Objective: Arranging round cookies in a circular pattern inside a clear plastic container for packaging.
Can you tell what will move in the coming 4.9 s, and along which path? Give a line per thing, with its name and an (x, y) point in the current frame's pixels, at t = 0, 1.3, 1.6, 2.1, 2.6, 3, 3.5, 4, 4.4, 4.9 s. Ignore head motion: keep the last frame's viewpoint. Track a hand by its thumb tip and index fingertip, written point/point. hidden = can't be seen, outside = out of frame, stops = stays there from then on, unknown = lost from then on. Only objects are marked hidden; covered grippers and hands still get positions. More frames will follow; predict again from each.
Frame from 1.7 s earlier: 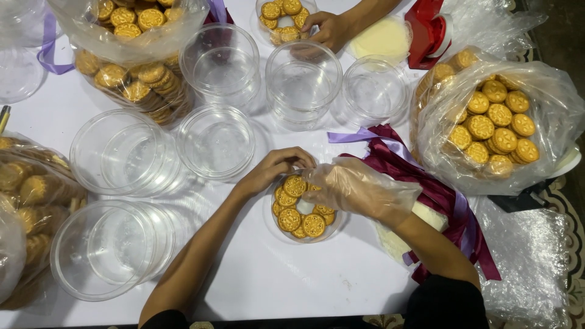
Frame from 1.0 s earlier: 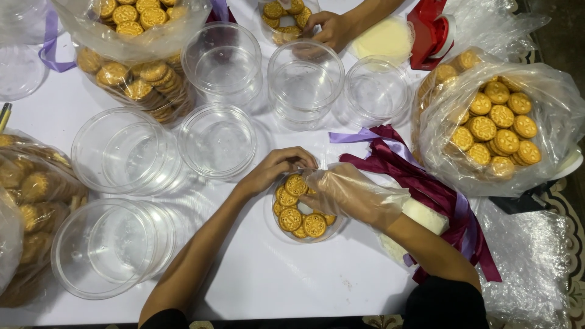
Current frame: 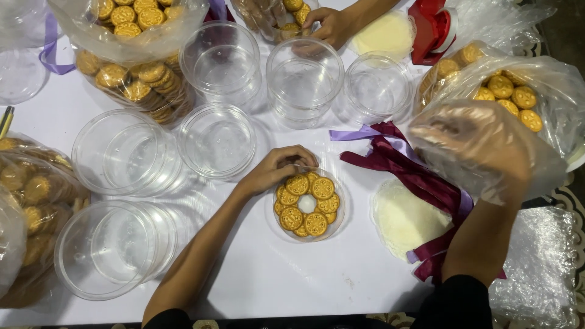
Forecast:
round golden embossed cookie: hidden hidden hidden hidden (512, 107) (403, 140) (306, 186) (291, 202) (284, 208) (284, 207)
left hand: (301, 170)/(314, 167) (313, 170)/(322, 168) (314, 170)/(323, 168) (313, 171)/(323, 168) (312, 171)/(321, 168) (307, 170)/(317, 168) (295, 155)/(313, 165) (297, 158)/(315, 166) stops
right hand: (416, 142)/(421, 119) (496, 82)/(500, 84) (481, 81)/(513, 78) (515, 63)/(515, 84) (527, 103)/(522, 93) (436, 154)/(408, 122) (306, 182)/(302, 167) (302, 202)/(293, 188) (291, 211)/(292, 200) (294, 211)/(292, 195)

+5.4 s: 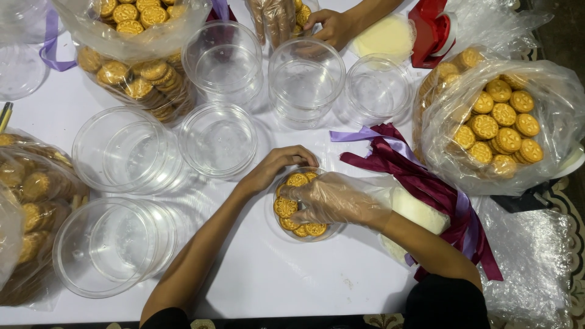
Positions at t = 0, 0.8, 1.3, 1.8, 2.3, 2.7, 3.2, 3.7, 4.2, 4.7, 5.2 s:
left hand: (301, 159)/(318, 166) (305, 165)/(316, 166) (307, 169)/(317, 165) (307, 170)/(316, 165) (307, 171)/(315, 165) (307, 171)/(315, 165) (302, 160)/(316, 164) stops
right hand: (292, 217)/(277, 190) (368, 165)/(357, 146) (437, 137)/(419, 119) (337, 201)/(326, 186) (326, 193)/(318, 177) (323, 186)/(330, 183) (331, 191)/(330, 182) (322, 192)/(316, 187) (301, 194)/(313, 192) (323, 188)/(317, 185) (323, 195)/(314, 192)

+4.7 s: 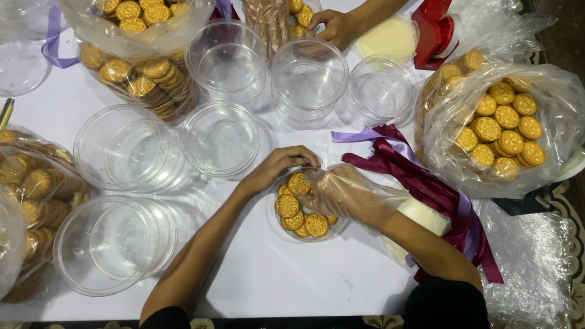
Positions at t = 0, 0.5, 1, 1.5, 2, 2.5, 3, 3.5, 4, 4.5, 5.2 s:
left hand: (302, 160)/(319, 166) (302, 161)/(319, 166) (303, 159)/(319, 166) (303, 160)/(319, 166) (303, 160)/(319, 166) (307, 167)/(318, 167) (310, 169)/(318, 167) (313, 171)/(323, 170) (315, 172)/(324, 170) stops
right hand: (324, 189)/(319, 186) (325, 195)/(316, 193) (294, 214)/(288, 202) (295, 210)/(304, 209) (299, 212)/(287, 202) (350, 169)/(349, 161) (450, 119)/(459, 120) (514, 90)/(511, 91) (553, 102)/(548, 109) (536, 103)/(530, 118) (524, 92)/(523, 110)

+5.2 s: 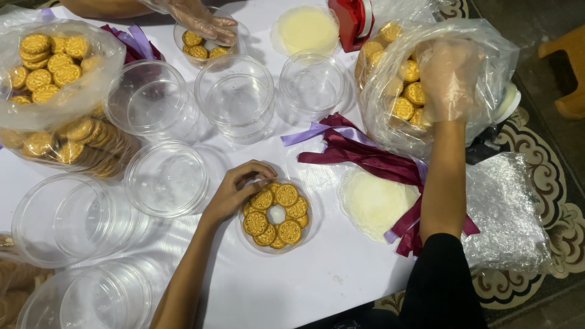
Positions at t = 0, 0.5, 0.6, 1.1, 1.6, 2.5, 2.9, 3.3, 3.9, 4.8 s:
round golden embossed cookie: hidden hidden hidden (395, 85) (273, 195) (269, 213) (272, 217) (275, 218) (278, 222) (287, 223)
right hand: (443, 49)/(447, 66) (452, 40)/(449, 38) (462, 43)/(444, 39) (409, 87)/(410, 78) (271, 194)/(261, 187) (260, 207)/(254, 199) (266, 210)/(254, 200) (267, 214)/(254, 202) (267, 226)/(264, 205) (277, 232)/(270, 211)

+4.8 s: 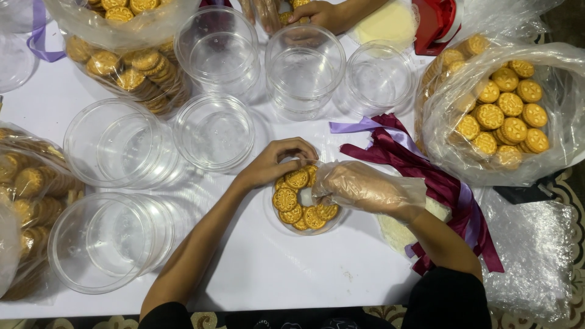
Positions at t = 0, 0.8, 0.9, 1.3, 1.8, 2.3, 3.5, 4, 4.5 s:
right hand: (317, 214)/(312, 192) (329, 209)/(321, 188) (327, 208)/(319, 188) (323, 210)/(314, 189) (329, 209)/(319, 190) (330, 214)/(318, 194) (325, 207)/(321, 193) (405, 122)/(395, 120) (517, 92)/(512, 86)

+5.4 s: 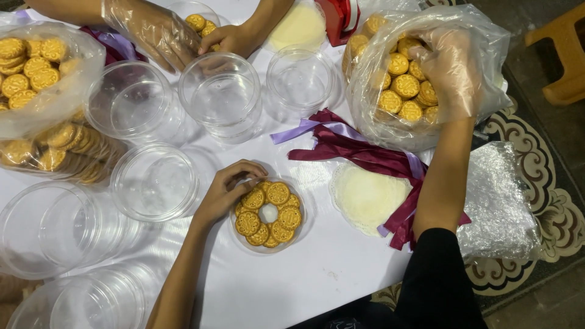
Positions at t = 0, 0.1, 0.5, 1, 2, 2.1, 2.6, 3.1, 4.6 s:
round golden embossed cookie: (411, 48) (411, 48) (416, 45) (385, 88) (253, 230) (249, 234) (253, 244) (254, 244) (247, 245)
left hand: (255, 183)/(263, 178) (255, 182)/(263, 178) (255, 183)/(263, 178) (253, 185)/(262, 181) (247, 188)/(255, 181) stops
right hand: (410, 45)/(427, 59) (413, 43)/(430, 57) (426, 35)/(422, 43) (401, 86)/(392, 69) (254, 231)/(261, 217) (248, 233)/(259, 222) (247, 240)/(256, 236) (256, 234)/(250, 222) (257, 211)/(237, 201)

